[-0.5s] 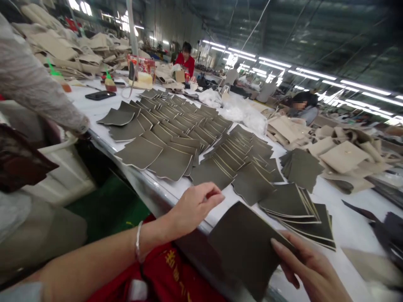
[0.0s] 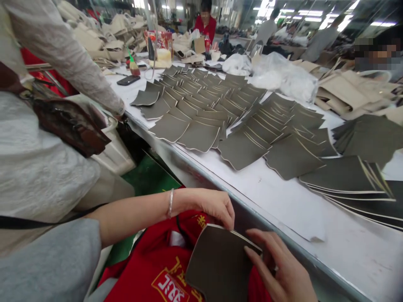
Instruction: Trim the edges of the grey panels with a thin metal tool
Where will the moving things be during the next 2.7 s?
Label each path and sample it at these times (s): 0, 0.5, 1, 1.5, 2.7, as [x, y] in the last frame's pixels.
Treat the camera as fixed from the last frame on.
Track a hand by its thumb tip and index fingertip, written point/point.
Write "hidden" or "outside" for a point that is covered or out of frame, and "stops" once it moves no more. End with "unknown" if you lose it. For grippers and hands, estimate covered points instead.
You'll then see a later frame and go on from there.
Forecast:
grey panel with pale edge: [220, 263] [212, 268] [208, 270] [210, 272] [209, 285]
left hand: [229, 231]/[230, 233] [227, 236]/[226, 235] [222, 235]/[221, 238] [228, 237]/[220, 241] [222, 251]/[219, 254]
right hand: [248, 250]/[244, 237] [229, 243]/[230, 237] [224, 243]/[229, 247] [233, 254]/[238, 265] [223, 253]/[222, 251]

